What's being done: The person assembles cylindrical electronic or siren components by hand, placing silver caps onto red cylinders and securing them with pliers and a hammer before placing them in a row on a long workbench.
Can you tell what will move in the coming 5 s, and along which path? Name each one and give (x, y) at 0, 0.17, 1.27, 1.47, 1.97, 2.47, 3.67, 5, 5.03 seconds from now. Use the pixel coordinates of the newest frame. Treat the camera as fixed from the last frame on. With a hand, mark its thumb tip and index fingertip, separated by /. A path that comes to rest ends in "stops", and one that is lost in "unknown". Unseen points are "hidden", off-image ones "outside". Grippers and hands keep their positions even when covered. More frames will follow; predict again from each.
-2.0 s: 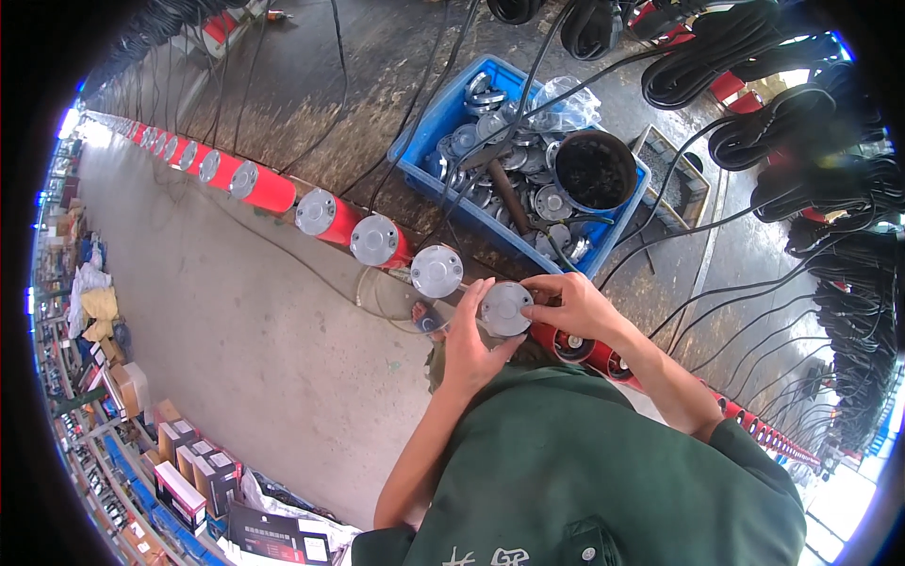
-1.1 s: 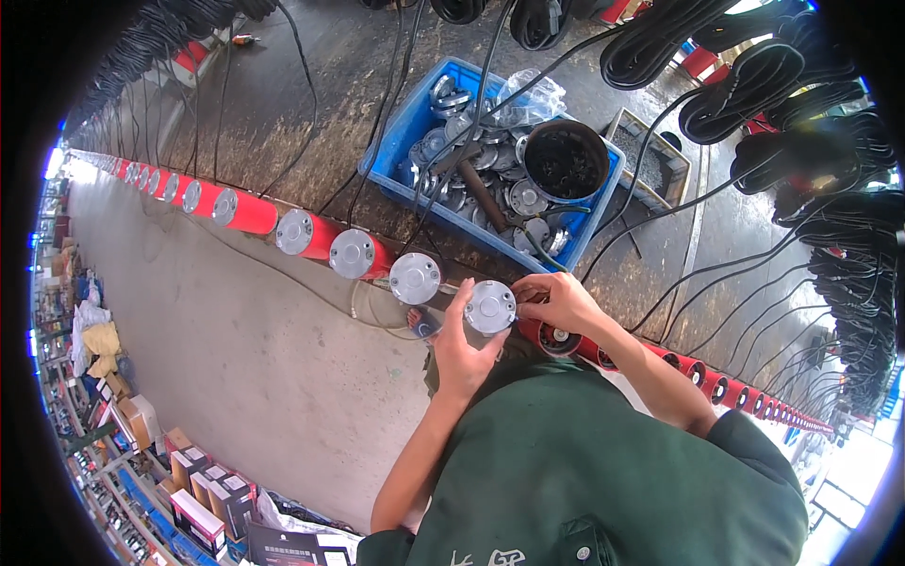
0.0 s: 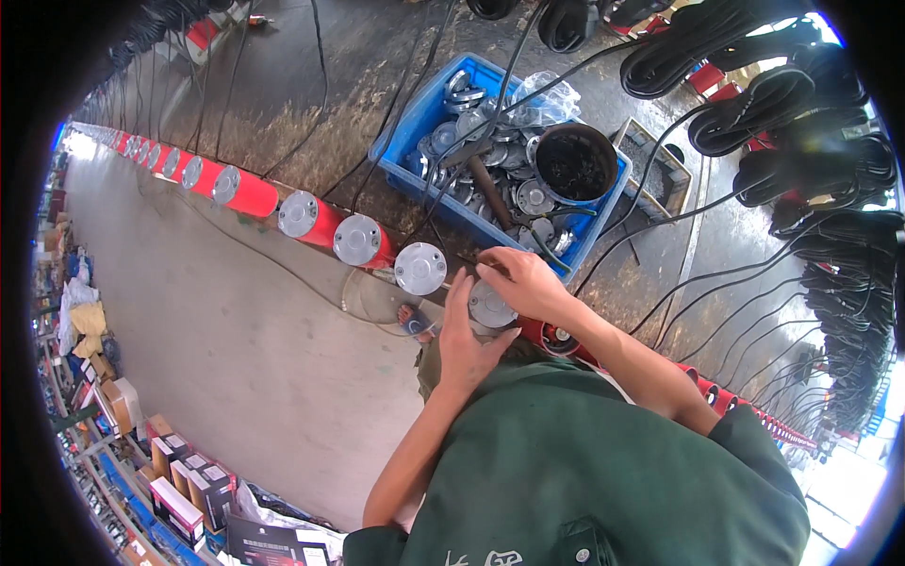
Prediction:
hammer: (484, 180) (484, 180) (478, 166) (484, 148) (552, 263) (578, 284) (543, 309) (564, 294) (561, 298)
left hand: (509, 328)/(474, 280) (508, 322)/(464, 285) (528, 318)/(481, 271) (528, 313)/(483, 269) stops
right hand: (483, 270)/(485, 259) (468, 261)/(473, 261) (481, 193)/(499, 182) (467, 166)/(478, 167) (561, 261)/(540, 274) (569, 309)/(561, 308) (549, 329)/(560, 317) (551, 324)/(564, 315) (552, 322)/(565, 312)

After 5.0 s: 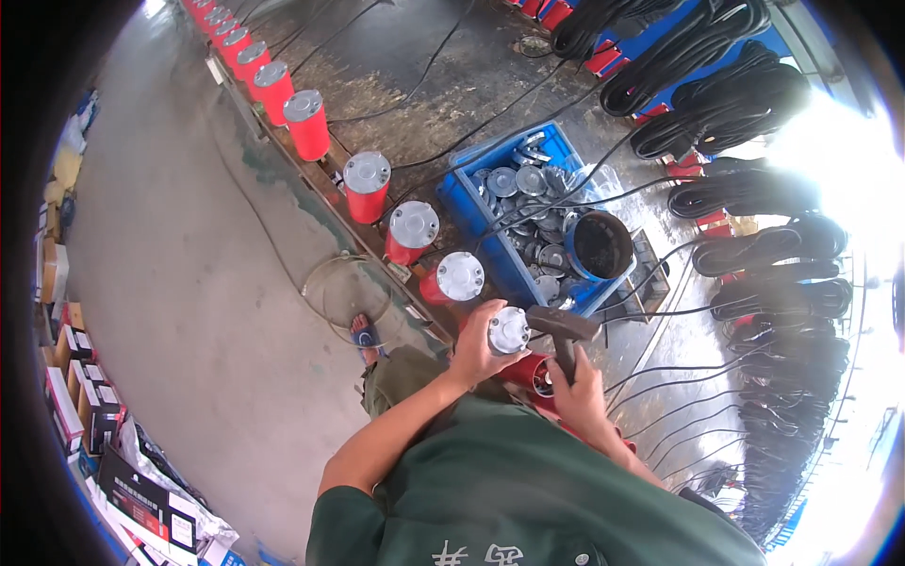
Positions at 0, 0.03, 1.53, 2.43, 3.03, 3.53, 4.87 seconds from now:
hammer: (564, 344) (560, 347) (567, 279) (523, 219) stops
pliers: hidden hidden hidden (573, 288) (554, 341) (557, 334) (537, 314)
left hand: (524, 349)/(503, 307) (525, 349)/(504, 306) (520, 354)/(510, 305) (550, 328)/(542, 310) (522, 358)/(500, 302) (529, 357)/(519, 309) (533, 359)/(521, 311)
right hand: (545, 366)/(555, 363) (546, 365)/(557, 361) (554, 305)/(553, 311) (589, 304)/(595, 293) (594, 358)/(571, 326) (595, 331)/(574, 315) (576, 307)/(556, 293)

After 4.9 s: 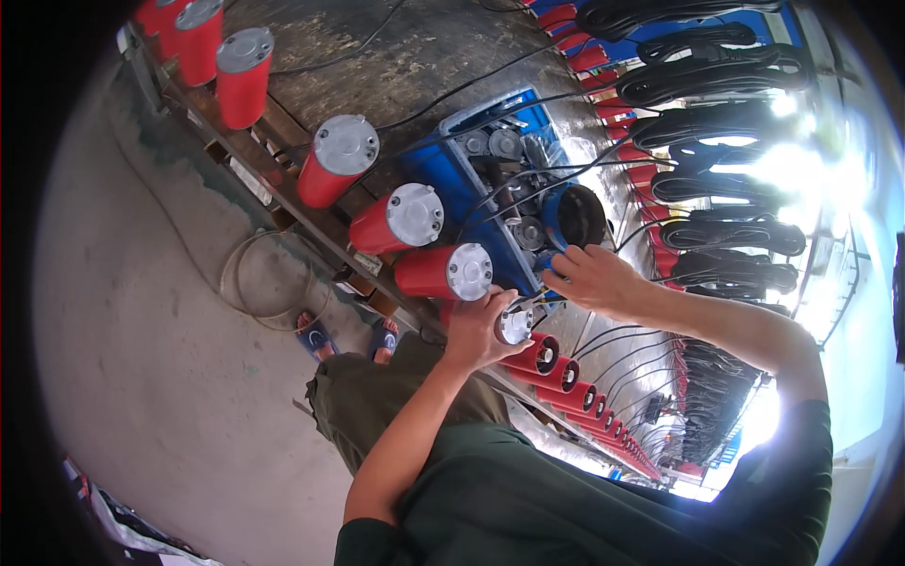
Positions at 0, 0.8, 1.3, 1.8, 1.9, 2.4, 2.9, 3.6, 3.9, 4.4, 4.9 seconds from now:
round silver cap: (516, 323) (517, 319) (518, 319) (520, 322) (519, 321) (514, 321) (509, 318) (539, 333) stops
pliers: (534, 297) (525, 339) (519, 325) (526, 338) (531, 342) (531, 320) (593, 277) hidden hidden hidden hidden
blue crate of silver caps: (502, 191) (502, 191) (502, 191) (502, 191) (502, 191) (502, 191) (502, 191) (502, 191) (502, 191) (511, 206) (556, 263)
small gray crate of screws: (595, 239) (595, 239) (595, 239) (595, 239) (595, 239) (595, 239) (595, 239) (595, 239) (594, 258) (611, 238) (611, 238)
left hand: (525, 340)/(514, 294) (527, 335)/(516, 292) (527, 334)/(516, 290) (528, 338)/(518, 294) (528, 337)/(518, 294) (525, 338)/(515, 294) (506, 319)/(502, 291) (607, 279)/(596, 246) (591, 339)/(577, 346) (589, 349)/(581, 358) (603, 354)/(596, 362)
right hand: (572, 287)/(555, 276) (579, 366)/(569, 360) (580, 372)/(566, 360) (574, 371)/(561, 358) (573, 361)/(561, 347) (576, 348)/(565, 329) (559, 314)/(563, 292) (601, 327)/(611, 326) (573, 286)/(567, 282) (549, 244)/(533, 250) (595, 282)/(566, 286)

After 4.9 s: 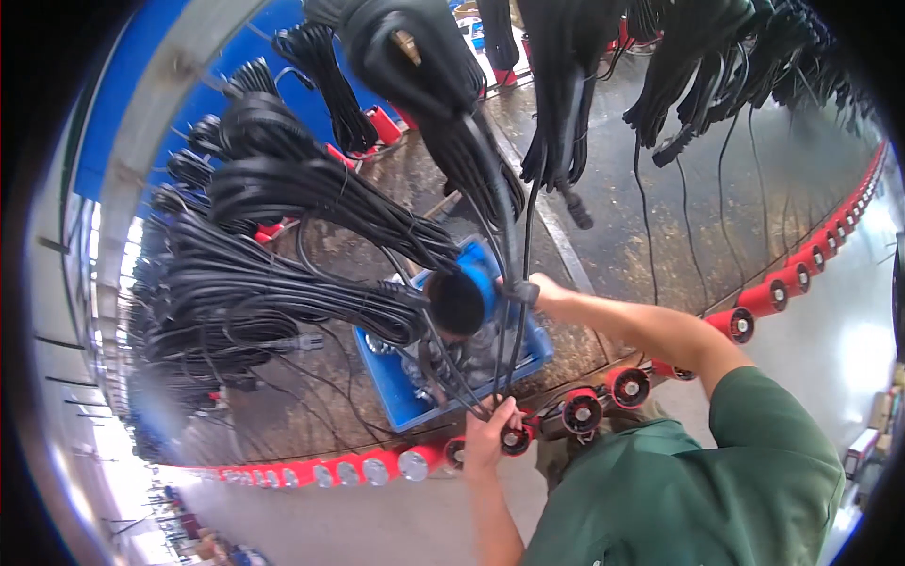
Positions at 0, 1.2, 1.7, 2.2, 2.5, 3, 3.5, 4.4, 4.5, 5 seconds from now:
round silver cap: hidden hidden hidden hidden (603, 343) (604, 348) (648, 342) (623, 340) (604, 356) (595, 375)
blue crate of silver caps: (450, 344) (591, 287) (584, 282) (599, 277) stops
blue can with dark interior: (458, 301) (458, 301) (605, 232) (636, 232) (645, 225) (638, 228) stops
left hand: (514, 396)/(514, 410) (566, 355)/(536, 343) (556, 338)/(540, 337) (568, 327)/(559, 332) (614, 351)/(600, 333) (598, 349)/(586, 326) (655, 357)/(627, 306) (612, 365)/(587, 322) (592, 377)/(576, 338) (582, 391)/(587, 364)
right hand: (506, 277)/(514, 296) (662, 269)/(674, 236) (616, 245)/(617, 243) (651, 236)/(653, 231) (670, 229)/(670, 222) (663, 266)/(653, 264) (647, 319)/(642, 311) (638, 246)/(637, 244) (628, 244)/(628, 245) (639, 230)/(639, 231)

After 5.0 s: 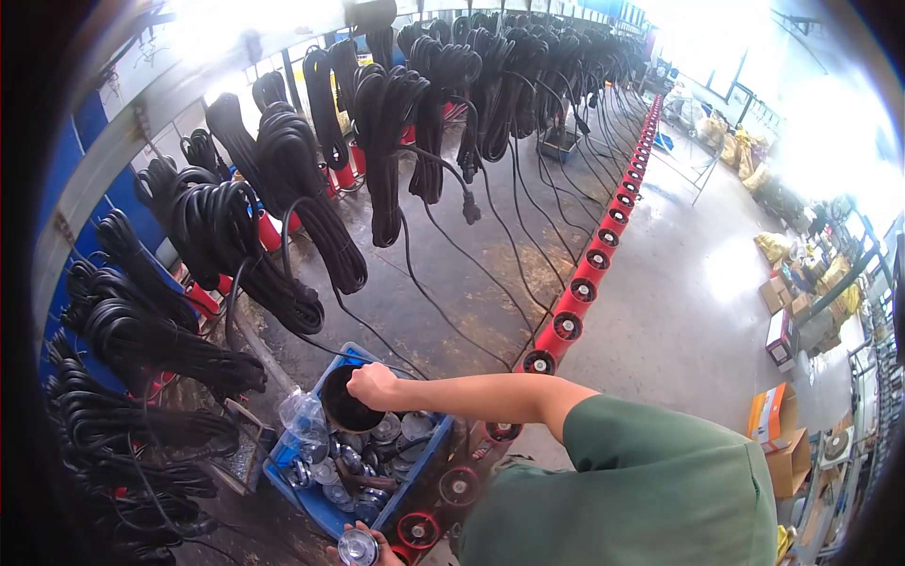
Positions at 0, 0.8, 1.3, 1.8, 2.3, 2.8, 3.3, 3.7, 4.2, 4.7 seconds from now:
round silver cap: (358, 546) outside outside outside outside outside outside outside outside outside
left hand: (353, 562)/(346, 540) outside outside outside outside outside outside outside outside outside
right hand: (363, 394)/(366, 393) outside outside outside outside outside outside outside outside outside

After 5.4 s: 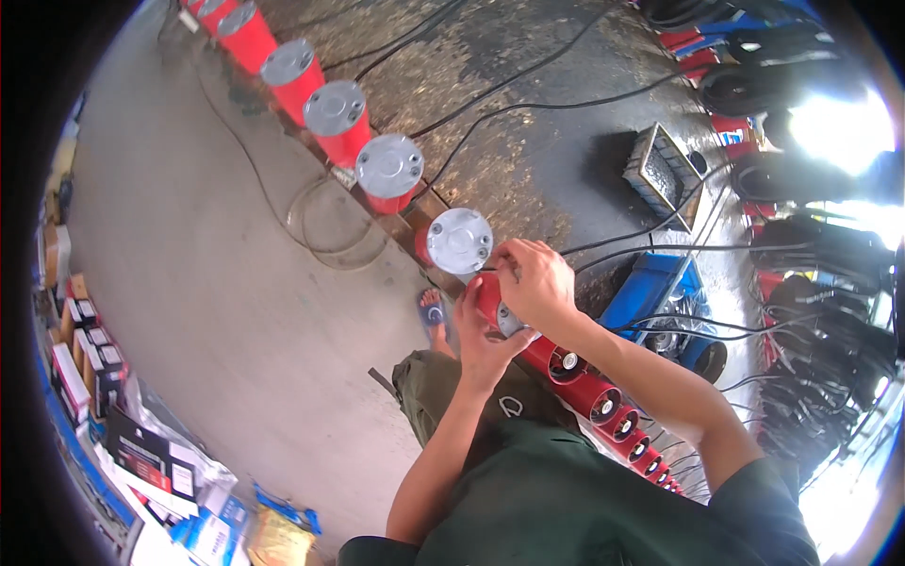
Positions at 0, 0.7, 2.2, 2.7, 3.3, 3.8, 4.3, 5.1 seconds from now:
round silver cap: (511, 318) (468, 315) (501, 311) (521, 310) (535, 313) (541, 305) (546, 306) (531, 294)
pliers: hidden hidden (670, 380) (786, 372) (565, 297) (548, 305) (571, 331) (518, 316)
left hand: (535, 332)/(478, 280) (497, 324)/(469, 289) (518, 334)/(478, 276) (541, 327)/(510, 269) (552, 331)/(528, 281) (557, 330)/(531, 277) (560, 329)/(537, 277) (536, 322)/(522, 283)
right hand: (500, 267)/(500, 264) (476, 273)/(473, 263) (665, 382)/(662, 386) (795, 387)/(801, 376) (625, 305)/(578, 268) (612, 327)/(586, 311) (620, 360)/(610, 338) (506, 291)/(485, 301)

